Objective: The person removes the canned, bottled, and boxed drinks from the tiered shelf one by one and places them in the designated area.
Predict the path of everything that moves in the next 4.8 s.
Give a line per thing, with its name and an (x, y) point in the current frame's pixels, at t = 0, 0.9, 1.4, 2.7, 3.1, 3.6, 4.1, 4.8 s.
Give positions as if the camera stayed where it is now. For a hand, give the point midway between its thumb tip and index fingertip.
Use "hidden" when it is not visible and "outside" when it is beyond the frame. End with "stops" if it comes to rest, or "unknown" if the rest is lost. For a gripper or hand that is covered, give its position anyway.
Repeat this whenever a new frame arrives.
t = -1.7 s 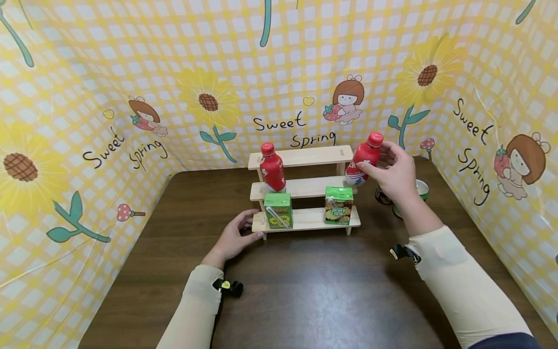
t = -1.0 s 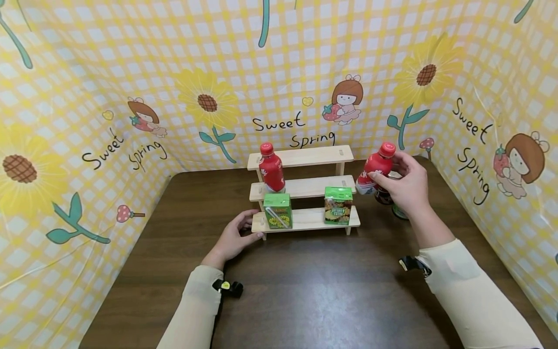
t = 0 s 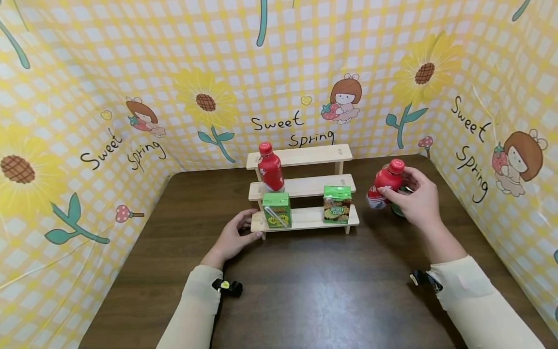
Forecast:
red drink bottle: (385, 185) (384, 198) (382, 203) (384, 203) (383, 204) (384, 204) (383, 204) (379, 206)
right hand: (377, 176) (376, 190) (374, 195) (375, 197) (375, 197) (375, 197) (376, 196) (377, 184)

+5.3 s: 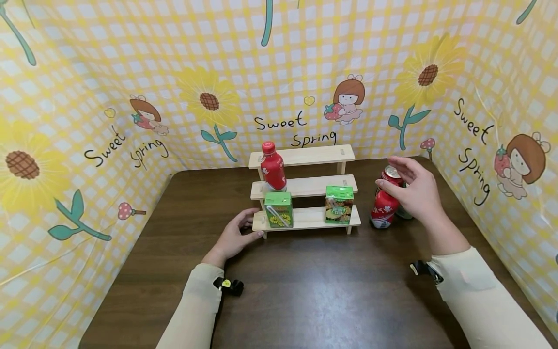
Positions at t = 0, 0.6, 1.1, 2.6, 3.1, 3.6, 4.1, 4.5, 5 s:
red drink bottle: (273, 168) (273, 168) (273, 168) (273, 168) (273, 168) (273, 168) (276, 166) (284, 159) (301, 150)
right hand: (371, 170) (346, 160) (321, 152) (266, 152) (258, 159) (258, 161) (260, 161) (268, 152) (287, 142)

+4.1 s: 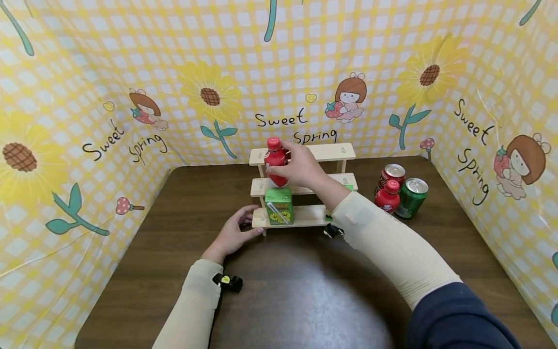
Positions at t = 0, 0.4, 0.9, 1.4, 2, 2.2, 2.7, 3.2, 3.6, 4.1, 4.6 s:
red drink bottle: (276, 164) (285, 157) (302, 148) (322, 144) (351, 140) (361, 141) (385, 143) (415, 153) (433, 162) (444, 172) (446, 185)
right hand: (261, 158) (270, 149) (289, 139) (309, 134) (339, 129) (349, 129) (374, 131) (408, 140) (426, 148) (435, 159) (438, 171)

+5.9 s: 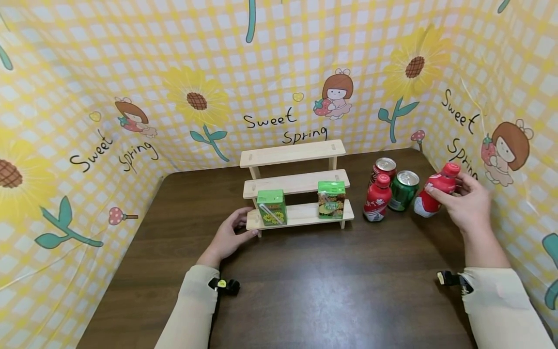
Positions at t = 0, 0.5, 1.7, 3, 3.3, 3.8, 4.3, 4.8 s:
right hand: (425, 180) (422, 180) (420, 184) (418, 185) (418, 185) (423, 180) (427, 172) (420, 163)

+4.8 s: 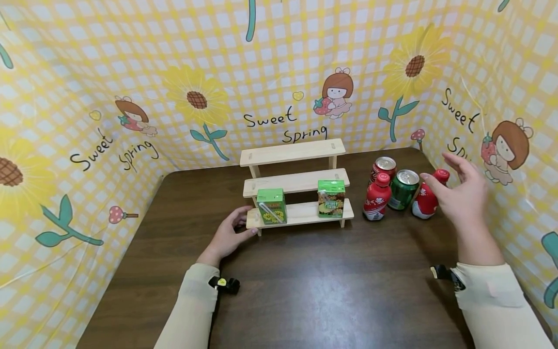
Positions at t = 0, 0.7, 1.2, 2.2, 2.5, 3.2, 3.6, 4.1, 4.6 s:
green and brown drink carton: (330, 199) (330, 199) (330, 199) (330, 199) (330, 199) (331, 198) (331, 198) (331, 198) (339, 189)
right hand: (420, 162) (381, 161) (359, 161) (321, 178) (315, 185) (314, 189) (315, 190) (315, 189) (324, 178)

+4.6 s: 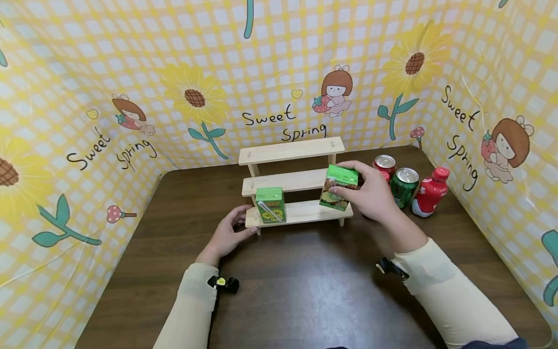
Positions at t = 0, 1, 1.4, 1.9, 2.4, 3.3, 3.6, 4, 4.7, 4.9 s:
green and brown drink carton: (338, 188) (383, 194) (400, 199) (412, 205) (412, 208) (410, 211) (410, 211) (410, 212) stops
right hand: (323, 177) (370, 182) (387, 186) (400, 192) (400, 195) (398, 199) (398, 199) (398, 200) (394, 202) (393, 203)

